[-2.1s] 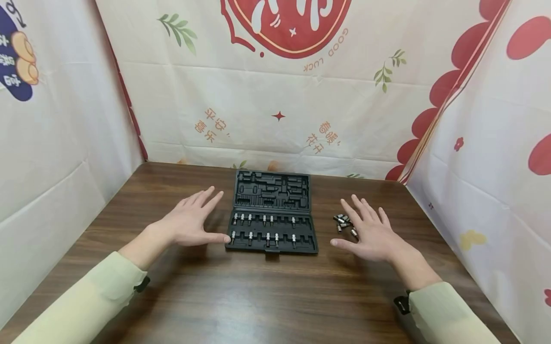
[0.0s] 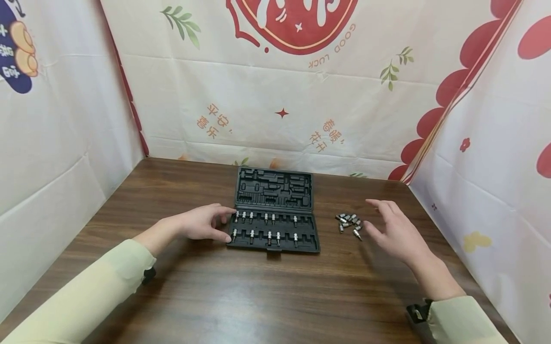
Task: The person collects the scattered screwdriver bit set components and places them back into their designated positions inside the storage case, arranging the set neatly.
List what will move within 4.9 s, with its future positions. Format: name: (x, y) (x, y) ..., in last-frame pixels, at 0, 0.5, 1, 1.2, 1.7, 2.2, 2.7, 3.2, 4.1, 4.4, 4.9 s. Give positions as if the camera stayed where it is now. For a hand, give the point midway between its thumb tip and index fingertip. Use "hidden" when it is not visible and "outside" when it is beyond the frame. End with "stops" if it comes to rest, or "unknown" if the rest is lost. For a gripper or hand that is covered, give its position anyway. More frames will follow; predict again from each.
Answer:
right hand: (375, 213) (382, 211) (374, 227) (373, 231) (366, 235) (364, 235) (364, 237) (365, 238) (366, 240) (365, 237) (360, 227)

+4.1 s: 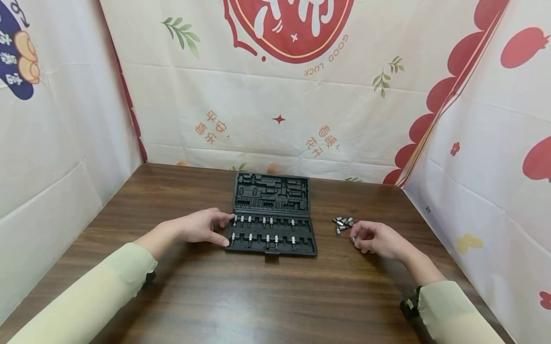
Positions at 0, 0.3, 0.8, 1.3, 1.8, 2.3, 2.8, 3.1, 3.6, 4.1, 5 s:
silver socket screwdriver bit: (353, 240) (352, 238) (348, 228) (338, 218) (327, 213) (317, 212) (308, 211) (301, 210) (291, 208) (283, 209) (270, 210)
right hand: (362, 241) (361, 239) (357, 229) (346, 219) (335, 214) (326, 212) (316, 211) (310, 210) (300, 208) (291, 209) (278, 210)

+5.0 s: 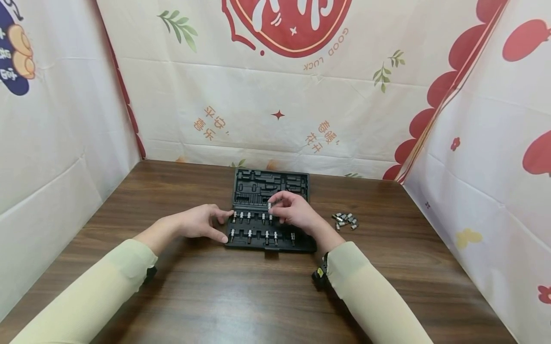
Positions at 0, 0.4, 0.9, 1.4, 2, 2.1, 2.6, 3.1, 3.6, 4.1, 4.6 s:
silver socket screwdriver bit: (269, 206) (265, 208) (261, 212) (259, 215) stops
right hand: (278, 207) (274, 208) (270, 212) (268, 215) (266, 217) (266, 217) (267, 214) (267, 210) (266, 210) (266, 210) (273, 207)

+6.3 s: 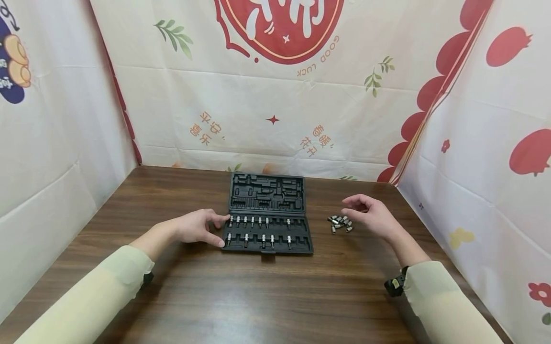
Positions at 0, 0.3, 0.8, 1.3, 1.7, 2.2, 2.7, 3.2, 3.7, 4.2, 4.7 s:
right hand: (351, 208) (357, 213) (361, 227) (359, 230) (360, 235) stops

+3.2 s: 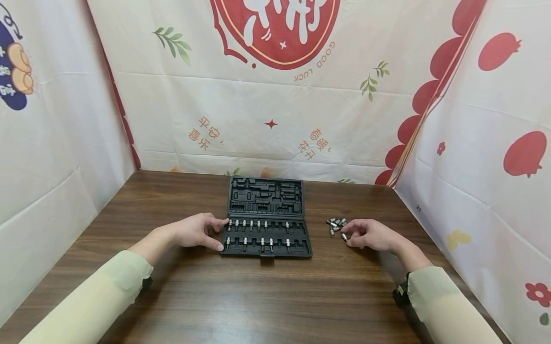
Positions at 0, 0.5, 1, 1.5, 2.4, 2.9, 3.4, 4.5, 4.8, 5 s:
silver socket screwdriver bit: (344, 237) (346, 237) (348, 237) (347, 236) (335, 213) (324, 208) (308, 207) (282, 216) (279, 217) (277, 218)
right hand: (353, 238) (354, 239) (354, 239) (355, 237) (343, 214) (331, 209) (316, 207) (291, 215) (287, 218) (285, 218)

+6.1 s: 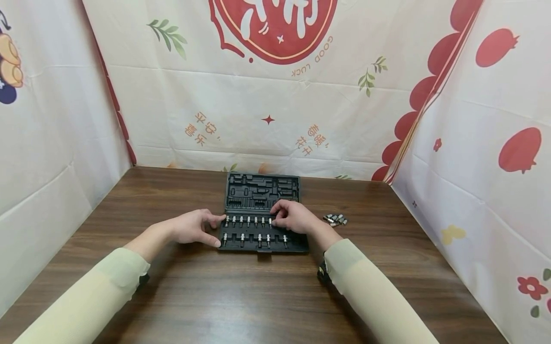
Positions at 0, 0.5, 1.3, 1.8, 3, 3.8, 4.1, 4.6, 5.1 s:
right hand: (281, 219) (280, 218) (280, 219) (281, 219) (292, 217) (321, 212) (340, 210) (358, 216) (344, 225)

